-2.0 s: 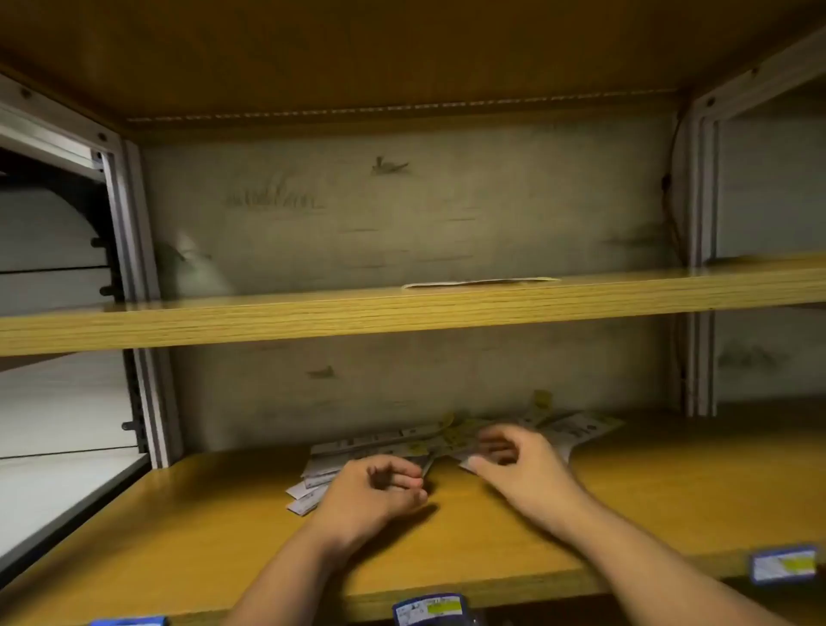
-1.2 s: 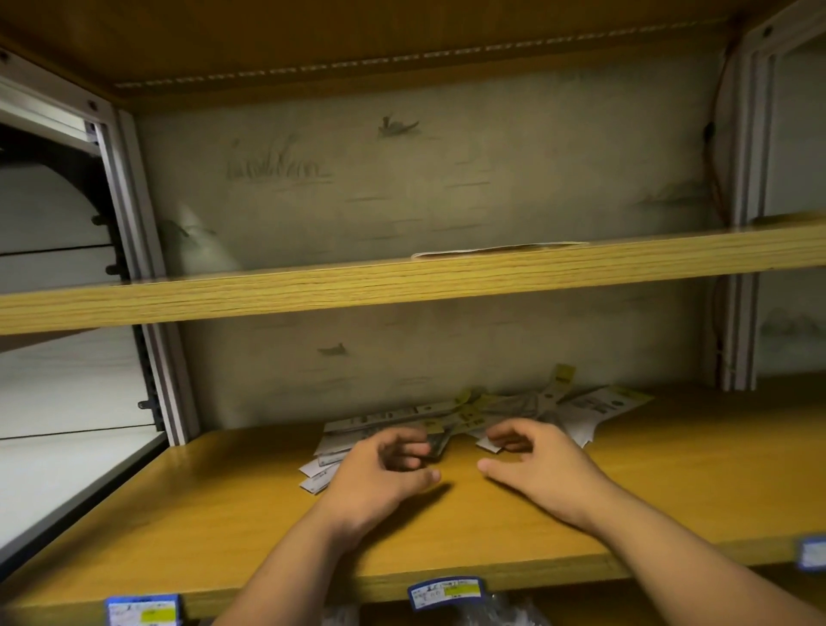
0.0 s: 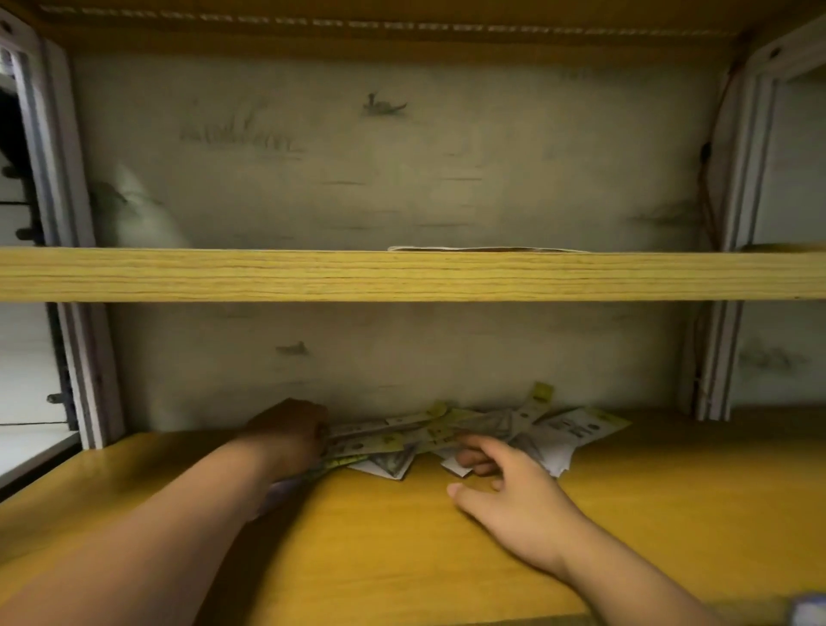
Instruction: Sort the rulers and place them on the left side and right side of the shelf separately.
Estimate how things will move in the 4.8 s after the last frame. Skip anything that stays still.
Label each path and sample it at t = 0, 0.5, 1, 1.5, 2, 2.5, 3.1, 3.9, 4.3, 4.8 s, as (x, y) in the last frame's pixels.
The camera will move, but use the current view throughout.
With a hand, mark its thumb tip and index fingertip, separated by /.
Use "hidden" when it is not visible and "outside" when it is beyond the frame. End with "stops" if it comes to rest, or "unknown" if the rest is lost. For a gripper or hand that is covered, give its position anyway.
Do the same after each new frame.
ruler in yellow-label sleeve: (377, 425) (412, 390) (501, 440) (499, 441) (499, 444) (492, 452) (487, 458) (480, 454) (175, 497) (120, 560)
packaged set square kit: hidden hidden hidden (365, 438) (359, 406) (370, 463) (382, 469) (274, 442) (60, 473) (82, 468)
left hand: (326, 434)/(327, 429) (398, 420)/(396, 426) (422, 442)/(422, 439) (344, 453)/(349, 440) (335, 388)/(358, 389) (373, 479)/(364, 445) (381, 484)/(381, 457) (276, 460)/(286, 435) (71, 491)/(96, 462) (98, 484)/(120, 462)
right hand: (446, 478)/(455, 429) (447, 466)/(454, 444) (497, 447)/(484, 438) (494, 445)/(479, 437) (493, 447)/(481, 437) (488, 451)/(473, 441) (483, 458)/(469, 451) (473, 456)/(462, 449) (185, 498)/(182, 494) (188, 498)/(182, 511)

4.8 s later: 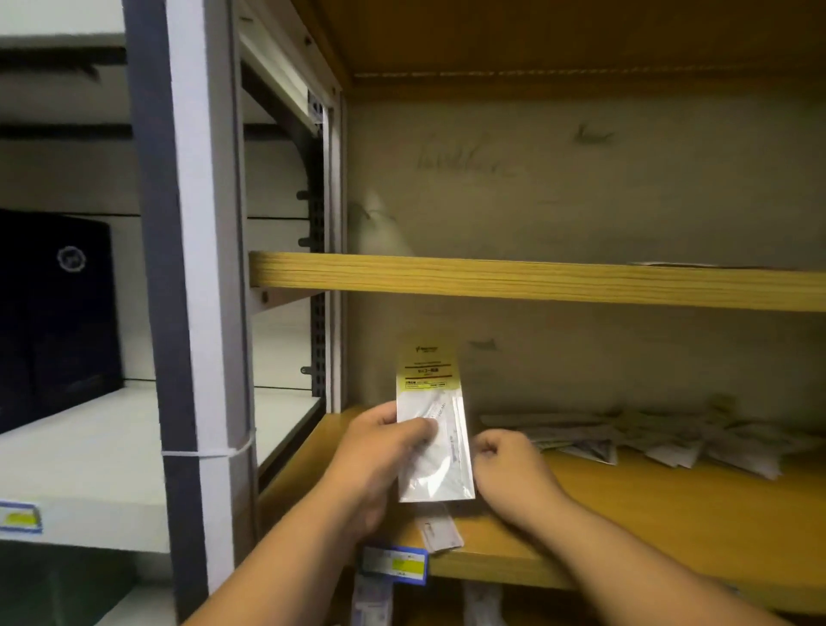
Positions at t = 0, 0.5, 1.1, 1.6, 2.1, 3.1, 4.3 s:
packaged set square kit: (432, 418) (752, 436) outside outside outside stops
clear ruler with blue print: hidden hidden hidden hidden hidden (563, 433) (727, 439)
left hand: (432, 432)/(437, 418) (735, 448)/(716, 430) (783, 479)/(723, 452) (753, 475)/(731, 456) (726, 469)/(718, 453) (562, 445)/(553, 433) (621, 428)/(614, 418)
right hand: (469, 454)/(459, 464) (753, 476)/(719, 455) outside outside (821, 446)/(811, 444) (734, 445)/(720, 446) (734, 464)/(714, 453)

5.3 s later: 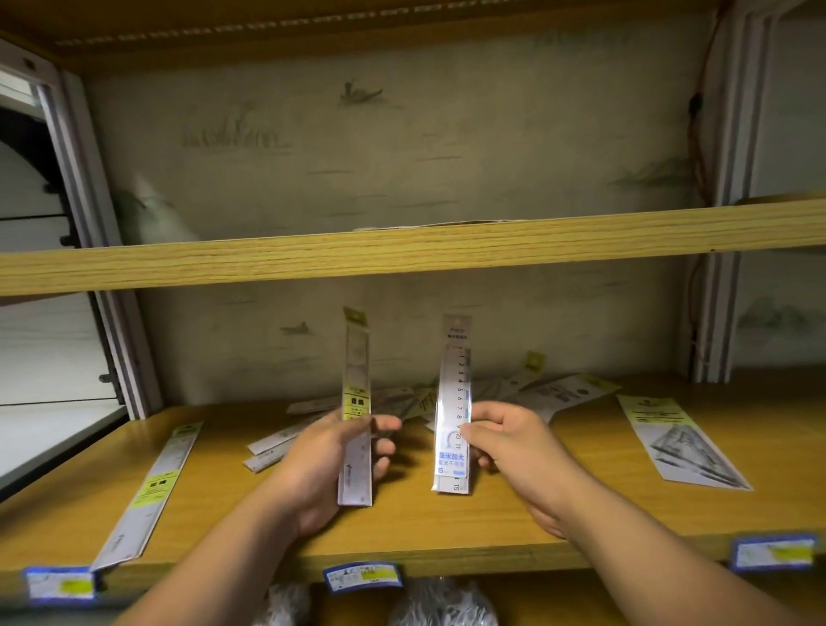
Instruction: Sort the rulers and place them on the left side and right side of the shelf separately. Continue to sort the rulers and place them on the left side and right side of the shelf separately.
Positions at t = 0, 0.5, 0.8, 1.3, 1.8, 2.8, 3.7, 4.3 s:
clear ruler with blue print: (454, 404) (448, 417) (436, 410) (206, 455) (137, 500) hidden hidden hidden
ruler in yellow-label sleeve: (356, 407) (356, 405) (287, 405) (108, 426) (106, 445) (168, 485) stops
left hand: (367, 413)/(386, 413) (359, 425)/(374, 405) (292, 444)/(305, 419) (43, 470)/(81, 441) (26, 482)/(53, 449) (91, 428)/(95, 412) (375, 418)/(377, 396) (328, 389)/(334, 386)
right hand: (463, 428)/(448, 416) (456, 434)/(441, 425) (445, 433)/(431, 428) (223, 461)/(209, 474) (173, 459)/(164, 470) (174, 455)/(172, 460) (447, 396)/(451, 390) (440, 399)/(446, 389)

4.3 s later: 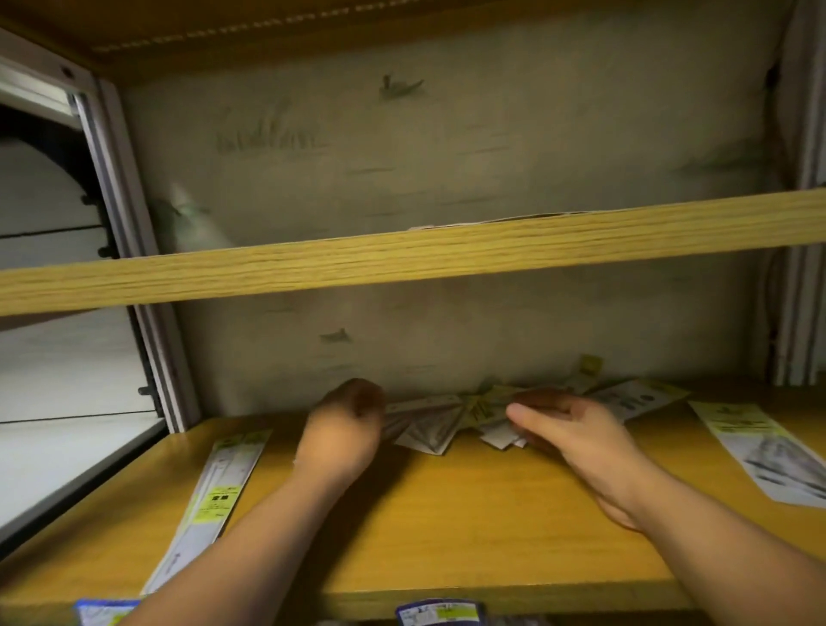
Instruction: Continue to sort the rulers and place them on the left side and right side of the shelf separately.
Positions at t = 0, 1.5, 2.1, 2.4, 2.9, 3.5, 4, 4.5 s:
clear ruler with blue print: (394, 408) (513, 399) (519, 393) (519, 394) (519, 396) (522, 392) (481, 401) (215, 502)
packaged set square kit: (436, 423) (436, 423) (436, 423) (475, 427) (458, 429) (440, 357) (231, 382) (115, 437)
left hand: (377, 401)/(381, 397) (496, 418)/(501, 406) (485, 435)/(463, 443) (479, 450)/(462, 416) (459, 445)/(446, 401) (441, 399)/(443, 382) (224, 423)/(236, 407) (129, 470)/(143, 450)
right hand: (506, 412)/(508, 399) (521, 425)/(506, 413) (528, 420)/(517, 406) (527, 422)/(515, 409) (528, 424)/(516, 412) (530, 420)/(519, 407) (485, 425)/(477, 422) (219, 497)/(222, 490)

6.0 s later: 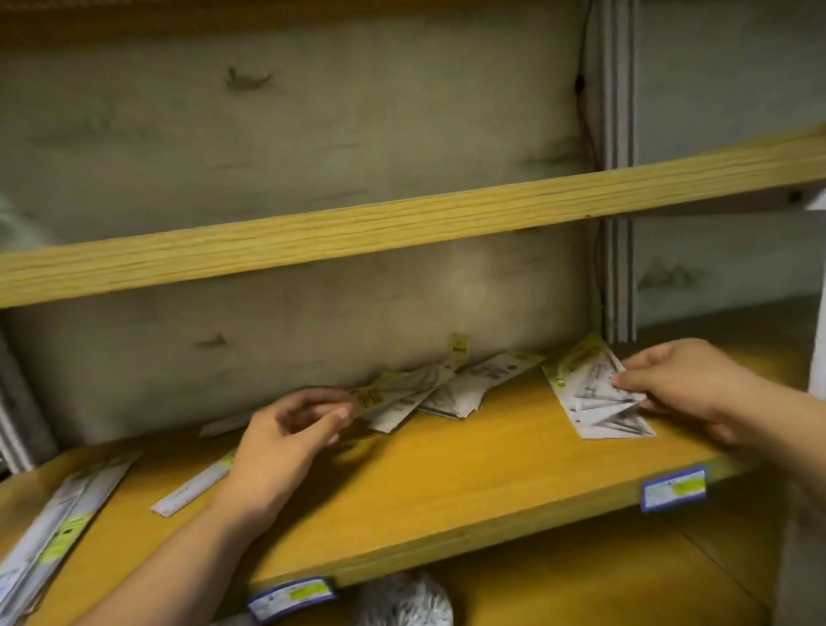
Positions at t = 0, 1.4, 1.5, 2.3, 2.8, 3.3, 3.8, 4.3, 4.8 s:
packaged set square kit: (592, 381) (567, 393) stops
ruler in yellow-label sleeve: (222, 466) (230, 451) (228, 456) (342, 392) (356, 393) (356, 394) (342, 415) (339, 415) (168, 475)
clear ruler with blue print: (230, 423) (230, 423) (230, 423) (230, 423) (277, 404) (270, 420) (260, 409) (271, 416) (29, 432)
left hand: (344, 413)/(349, 399) (202, 475)/(211, 443) (214, 481)/(213, 437) (346, 435)/(337, 431) (254, 419)/(247, 403) (247, 425)/(250, 423) (264, 437)/(274, 416) (276, 455)/(273, 430) (59, 468)/(53, 447)
right hand: (611, 390)/(612, 384) (350, 375)/(354, 377) (351, 377)/(355, 377) (363, 402)/(349, 404) (370, 398)/(361, 398) (371, 399)/(358, 401) (362, 412)/(346, 414) (360, 411)/(344, 419) (202, 457)/(195, 464)

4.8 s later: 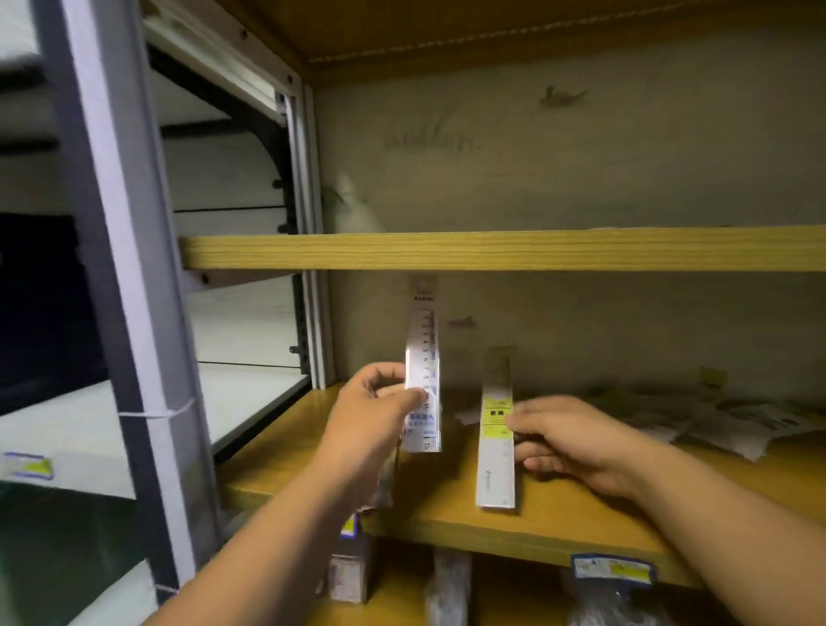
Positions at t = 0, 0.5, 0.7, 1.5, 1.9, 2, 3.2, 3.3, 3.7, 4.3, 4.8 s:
ruler in yellow-label sleeve: (497, 426) (380, 446) (383, 453) stops
clear ruler with blue print: (422, 364) (309, 396) (316, 396) (501, 377) (536, 393) (538, 405) (557, 415) (533, 414) (378, 434) (359, 448) (359, 448)
left hand: (424, 395)/(418, 379) (310, 421)/(308, 403) (318, 427)/(318, 410) (493, 410)/(493, 400) (529, 426)/(531, 417) (529, 428)/(531, 419) (324, 398)/(345, 392) (323, 399)/(343, 394) (322, 400)/(340, 397) (531, 383)/(534, 365) (608, 419)/(614, 405)
right hand: (505, 420)/(494, 423) (386, 432)/(385, 440) (393, 429)/(391, 441) (571, 417)/(561, 399) (569, 425)/(562, 403) (569, 423)/(560, 404) (563, 423)/(550, 418) (538, 418)/(527, 417) (374, 432)/(377, 437) (601, 406)/(593, 405) (728, 385)/(709, 406)

